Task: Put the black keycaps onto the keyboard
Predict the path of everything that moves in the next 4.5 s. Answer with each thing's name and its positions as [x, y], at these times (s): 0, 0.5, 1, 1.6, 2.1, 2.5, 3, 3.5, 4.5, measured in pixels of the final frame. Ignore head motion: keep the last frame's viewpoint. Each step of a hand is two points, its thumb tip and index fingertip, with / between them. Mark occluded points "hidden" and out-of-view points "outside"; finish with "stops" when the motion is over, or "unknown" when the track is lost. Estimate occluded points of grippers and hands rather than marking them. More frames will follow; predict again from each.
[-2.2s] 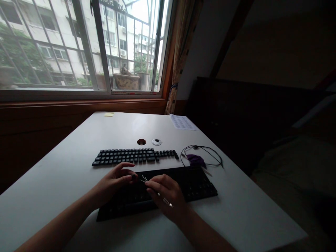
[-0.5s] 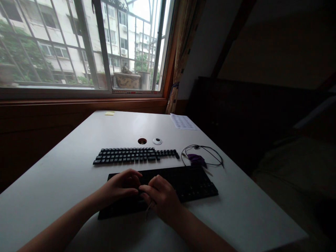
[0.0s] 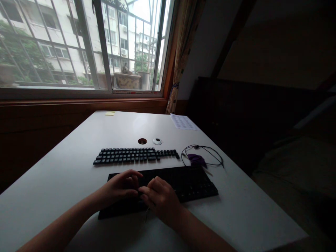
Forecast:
metal wire keycap puller: [150, 204] [149, 205] [168, 170] [169, 161] [171, 164] [170, 166] [169, 166] [167, 165] [168, 163]
small black keycap: [139, 190] [138, 189] [160, 167] [164, 162] [163, 163] [163, 161] [162, 161] stops
left hand: [137, 194]/[141, 178] [137, 193]/[141, 180] [139, 195]/[143, 192] [138, 202]/[145, 200] stops
right hand: [143, 195]/[139, 191] [143, 194]/[139, 191] [164, 168]/[159, 165] [166, 163]/[164, 161] [170, 164]/[164, 162] [168, 165]/[163, 161] [167, 165]/[162, 160] stops

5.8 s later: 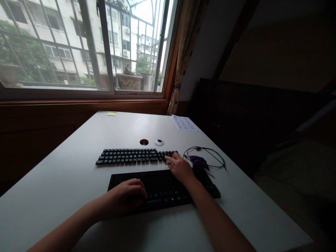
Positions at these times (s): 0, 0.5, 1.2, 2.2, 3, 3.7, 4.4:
metal wire keycap puller: [172, 165] [170, 165] [211, 152] [219, 175] [221, 175] [199, 167] [154, 172]
small black keycap: hidden hidden hidden hidden hidden [187, 174] [139, 179]
left hand: [142, 202]/[147, 202] [142, 201]/[148, 201] [141, 201]/[147, 202] [142, 200]/[147, 201] [142, 201]/[147, 201] [140, 193]/[146, 193] [136, 181]/[139, 177]
right hand: [169, 163]/[165, 157] [169, 164]/[164, 158] [206, 146]/[199, 155] [208, 172]/[208, 178] [213, 172]/[219, 185] [192, 163]/[196, 177] [148, 172]/[147, 183]

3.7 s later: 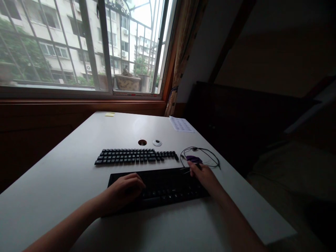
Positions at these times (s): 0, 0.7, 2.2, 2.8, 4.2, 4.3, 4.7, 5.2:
metal wire keycap puller: [195, 166] [153, 171] [155, 174] [161, 173] [153, 190] stops
small black keycap: [184, 173] [138, 178] [135, 177] [136, 176] [140, 180] stops
left hand: [140, 191]/[145, 191] [135, 180]/[138, 176] [131, 179]/[135, 174] [132, 181]/[134, 175] [136, 182]/[138, 178] stops
right hand: [189, 162]/[193, 175] [147, 171]/[146, 182] [152, 167]/[153, 177] [155, 171]/[150, 174] [143, 184]/[141, 179] stops

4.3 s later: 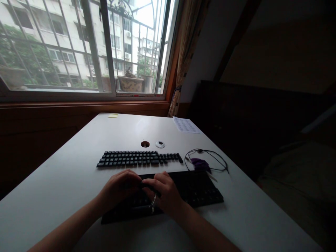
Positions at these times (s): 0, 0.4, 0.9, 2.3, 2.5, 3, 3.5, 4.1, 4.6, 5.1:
metal wire keycap puller: [156, 195] [155, 196] [156, 196] [155, 194] [155, 195] [155, 196] [155, 196] [156, 192] [176, 165] [175, 165]
small black keycap: [142, 184] [141, 185] [142, 184] [141, 184] [141, 184] [141, 184] [141, 184] [142, 182] [171, 165] [172, 165]
left hand: [137, 188]/[139, 182] [138, 188]/[140, 181] [138, 187]/[140, 181] [138, 188]/[139, 183] [138, 187]/[139, 182] [137, 187]/[139, 181] [134, 186]/[138, 182] [134, 183]/[138, 181] [131, 178]/[135, 179] [131, 180]/[135, 180]
right hand: [145, 189]/[143, 183] [145, 189]/[142, 183] [145, 189]/[142, 183] [144, 189]/[142, 184] [144, 188]/[142, 183] [145, 188]/[143, 183] [144, 188]/[143, 183] [145, 186]/[144, 181] [173, 166]/[170, 163] [176, 166]/[173, 163]

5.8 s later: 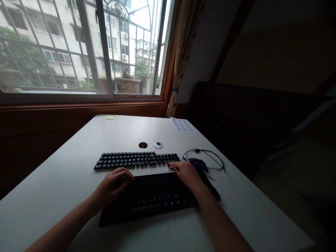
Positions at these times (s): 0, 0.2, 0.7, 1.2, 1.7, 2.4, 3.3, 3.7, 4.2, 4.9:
metal wire keycap puller: [173, 168] [173, 168] [173, 168] [179, 163] [201, 164] [230, 177] [234, 180] [228, 174] [228, 176] [169, 196]
left hand: [129, 181]/[133, 181] [129, 182]/[133, 182] [130, 181]/[133, 182] [128, 179]/[131, 179] [103, 159]/[105, 160] [76, 164]/[77, 161] [87, 173]/[88, 170] [96, 197]/[101, 190] [102, 214]/[107, 207] [102, 210]/[106, 208]
right hand: [173, 167]/[169, 164] [172, 166]/[168, 162] [172, 166]/[168, 161] [174, 161]/[171, 157] [196, 160]/[194, 163] [224, 175]/[220, 182] [225, 175]/[224, 178] [227, 175]/[228, 175] [226, 180]/[222, 179] [172, 186]/[174, 188]

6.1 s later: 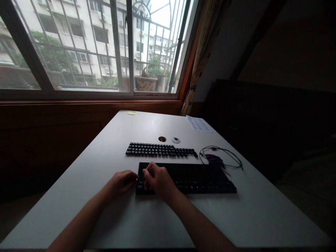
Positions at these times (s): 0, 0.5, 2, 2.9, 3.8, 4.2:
metal wire keycap puller: [149, 172] [151, 171] [154, 170] stops
wide black keycap: [141, 183] [142, 180] [136, 171] [127, 158] stops
left hand: [134, 181]/[137, 181] [135, 180]/[140, 180] [134, 173]/[134, 170] [126, 159]/[125, 157] [127, 163]/[131, 156] [127, 163]/[132, 156]

